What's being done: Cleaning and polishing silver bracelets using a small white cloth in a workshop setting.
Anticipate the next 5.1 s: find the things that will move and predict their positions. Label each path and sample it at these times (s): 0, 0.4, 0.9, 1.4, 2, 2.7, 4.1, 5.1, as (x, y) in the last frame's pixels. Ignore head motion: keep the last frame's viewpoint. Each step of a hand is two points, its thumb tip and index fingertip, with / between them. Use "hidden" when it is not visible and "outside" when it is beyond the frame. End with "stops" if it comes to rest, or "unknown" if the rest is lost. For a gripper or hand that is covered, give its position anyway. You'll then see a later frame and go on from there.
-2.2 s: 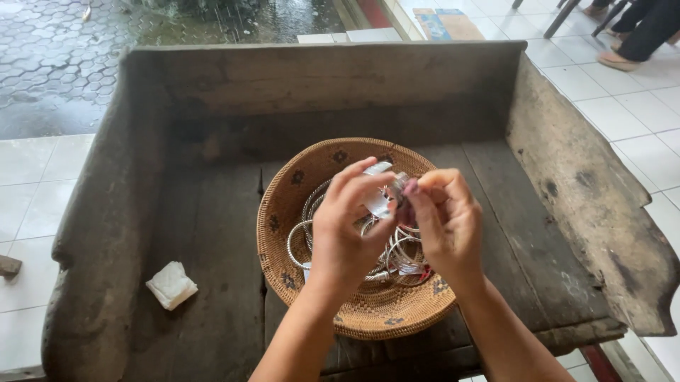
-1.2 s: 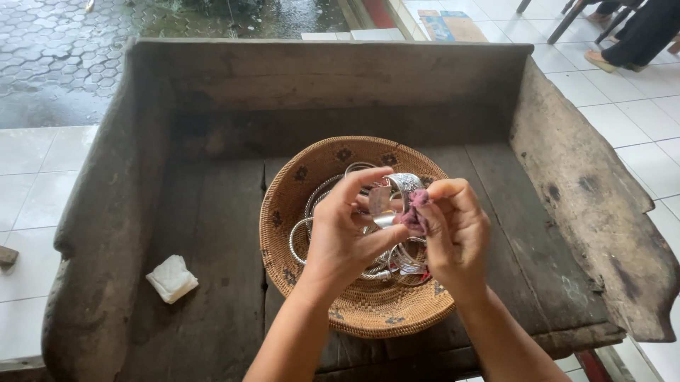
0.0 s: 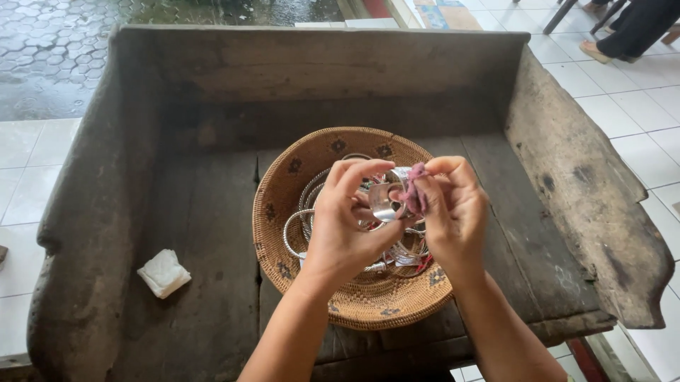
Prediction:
wide engraved silver cuff bracelet: (390, 194) (387, 190) (378, 181) (382, 186) (400, 190) (387, 176) (411, 178) (398, 174)
small purple-pink polishing cloth: (414, 189) (412, 193) (399, 199) (405, 198) (432, 171) (406, 191) (418, 193) (397, 203)
left hand: (406, 220)/(390, 160) (406, 217)/(392, 159) (392, 208)/(371, 153) (392, 211)/(378, 159) (413, 224)/(385, 162) (400, 217)/(394, 203) (402, 207)/(420, 190) (387, 204)/(403, 184)
right hand: (413, 179)/(413, 175) (411, 179)/(410, 177) (403, 189)/(406, 187) (406, 185)/(406, 186) (443, 164)/(444, 156) (405, 198)/(411, 188) (418, 181)/(422, 174) (393, 191)/(398, 183)

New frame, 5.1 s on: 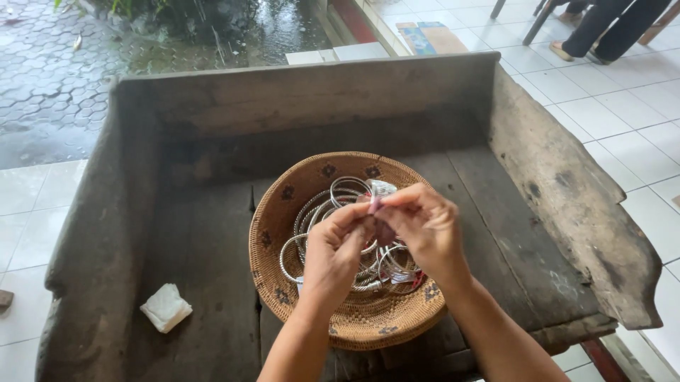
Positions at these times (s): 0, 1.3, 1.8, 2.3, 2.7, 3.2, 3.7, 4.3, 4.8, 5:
wide engraved silver cuff bracelet: (380, 194) (393, 206) (391, 206) (370, 199) (379, 192) (381, 190) (382, 191) (385, 200) (333, 220) (325, 226)
small purple-pink polishing cloth: (381, 222) (406, 198) (407, 196) (397, 205) (389, 211) (378, 220) (388, 218) (401, 202) (349, 228) (330, 246)
left hand: (373, 223)/(386, 203) (385, 231)/(394, 212) (383, 228)/(391, 210) (364, 210)/(376, 200) (373, 217)/(389, 205) (370, 216)/(388, 210) (370, 219)/(386, 207) (372, 218)/(388, 209) (304, 195)/(333, 191) (301, 197)/(332, 202)
right hand: (377, 210)/(381, 203) (415, 185)/(411, 180) (416, 184)/(413, 182) (410, 193)/(406, 191) (389, 201)/(387, 195) (379, 210)/(378, 208) (387, 200)/(388, 201) (406, 187)/(402, 186) (346, 238)/(354, 231) (333, 250)/(333, 250)

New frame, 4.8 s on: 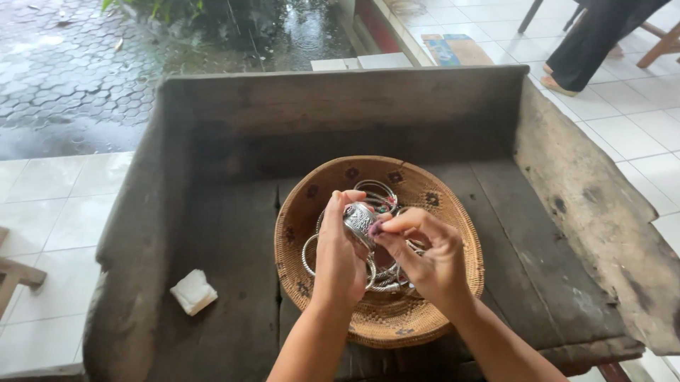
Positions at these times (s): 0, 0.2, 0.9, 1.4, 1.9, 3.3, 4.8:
wide engraved silver cuff bracelet: (359, 221) (351, 226) (384, 227) (385, 244) (382, 246) (334, 216) (398, 200)
small purple-pink polishing cloth: (375, 228) (357, 244) (405, 209) (400, 206) (420, 200) (338, 205) (404, 203)
left hand: (333, 194)/(360, 192) (330, 196)/(358, 203) (379, 180)/(395, 186) (399, 206)/(397, 208) (390, 207)/(388, 214) (317, 189)/(340, 205) (394, 209)/(391, 182)
right hand: (372, 238)/(380, 231) (360, 248)/(360, 247) (405, 191)/(402, 184) (408, 207)/(405, 195) (440, 186)/(433, 184) (345, 273)/(336, 224) (414, 217)/(418, 207)

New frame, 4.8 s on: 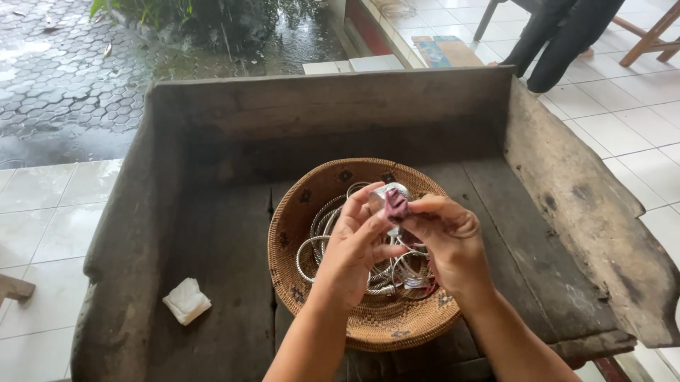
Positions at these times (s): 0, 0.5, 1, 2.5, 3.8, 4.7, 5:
wide engraved silver cuff bracelet: (390, 202) (392, 204) (381, 202) (383, 204) (371, 205) (380, 205) (374, 202)
small purple-pink polishing cloth: (395, 205) (398, 222) (393, 220) (382, 218) (388, 212) (388, 212) (386, 217)
left hand: (385, 211)/(382, 184) (384, 211)/(386, 184) (369, 209)/(372, 187) (366, 201)/(379, 193) (358, 200)/(361, 187) (382, 207)/(381, 189) (374, 209)/(370, 183)
right hand: (406, 218)/(409, 208) (403, 228)/(408, 224) (397, 225)/(407, 219) (397, 226)/(395, 219) (393, 228)/(397, 220) (398, 220)/(394, 214) (393, 227)/(387, 218)

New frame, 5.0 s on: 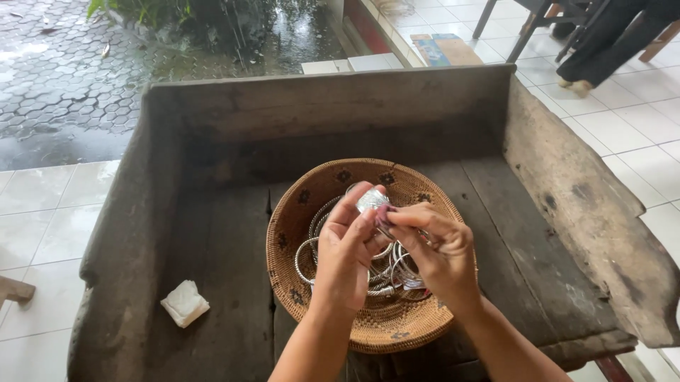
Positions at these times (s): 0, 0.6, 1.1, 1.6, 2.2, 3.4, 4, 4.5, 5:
wide engraved silver cuff bracelet: (372, 203) (381, 204) (392, 210) (392, 208) (391, 206) (388, 212) (375, 216) (344, 227) (346, 225)
small purple-pink polishing cloth: (384, 218) (400, 213) (401, 210) (408, 217) (404, 214) (411, 196) (397, 200) (364, 234) (355, 247)
left hand: (371, 210)/(367, 183) (399, 231)/(369, 179) (415, 239)/(388, 184) (412, 236)/(377, 181) (412, 238)/(390, 195) (414, 237)/(374, 183) (376, 210)/(369, 186) (308, 197)/(352, 199) (317, 209)/(356, 203)
right hand: (390, 228)/(384, 219) (409, 224)/(409, 212) (415, 225)/(415, 211) (420, 227)/(423, 214) (416, 229)/(418, 215) (425, 213)/(420, 198) (401, 220)/(405, 213) (366, 244)/(373, 238) (360, 255)/(363, 253)

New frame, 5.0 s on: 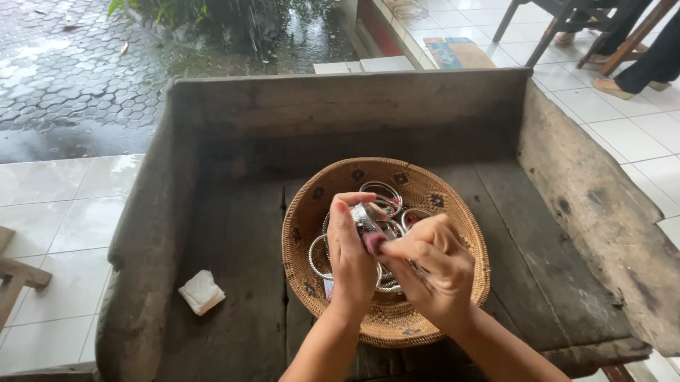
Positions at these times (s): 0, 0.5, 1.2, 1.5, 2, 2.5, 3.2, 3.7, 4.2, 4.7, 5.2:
wide engraved silver cuff bracelet: (364, 222) (368, 221) (379, 220) (400, 212) (406, 216) (406, 216) (409, 220) (417, 234) (412, 199) (423, 214) (416, 203)
small purple-pink polishing cloth: (374, 243) (374, 242) (386, 241) (414, 207) (429, 206) (414, 207) (429, 219) (439, 221) (417, 216) (432, 210) (418, 204)
left hand: (337, 205)/(374, 201) (336, 204)/(377, 201) (360, 216)/(377, 216) (396, 211)/(397, 195) (390, 206)/(392, 203) (398, 210)/(399, 202) (409, 231)/(401, 216) (428, 251)/(418, 247) (420, 231)/(421, 215) (414, 235)/(420, 239) (409, 235)/(417, 190)
right hand: (378, 251)/(381, 249) (376, 259)/(380, 256) (387, 256)/(391, 255) (424, 213)/(424, 211) (440, 214)/(440, 215) (420, 222)/(420, 214) (443, 228)/(447, 223) (460, 214)/(454, 216) (424, 220)/(427, 212) (440, 199)/(444, 192) (427, 205)/(430, 215)

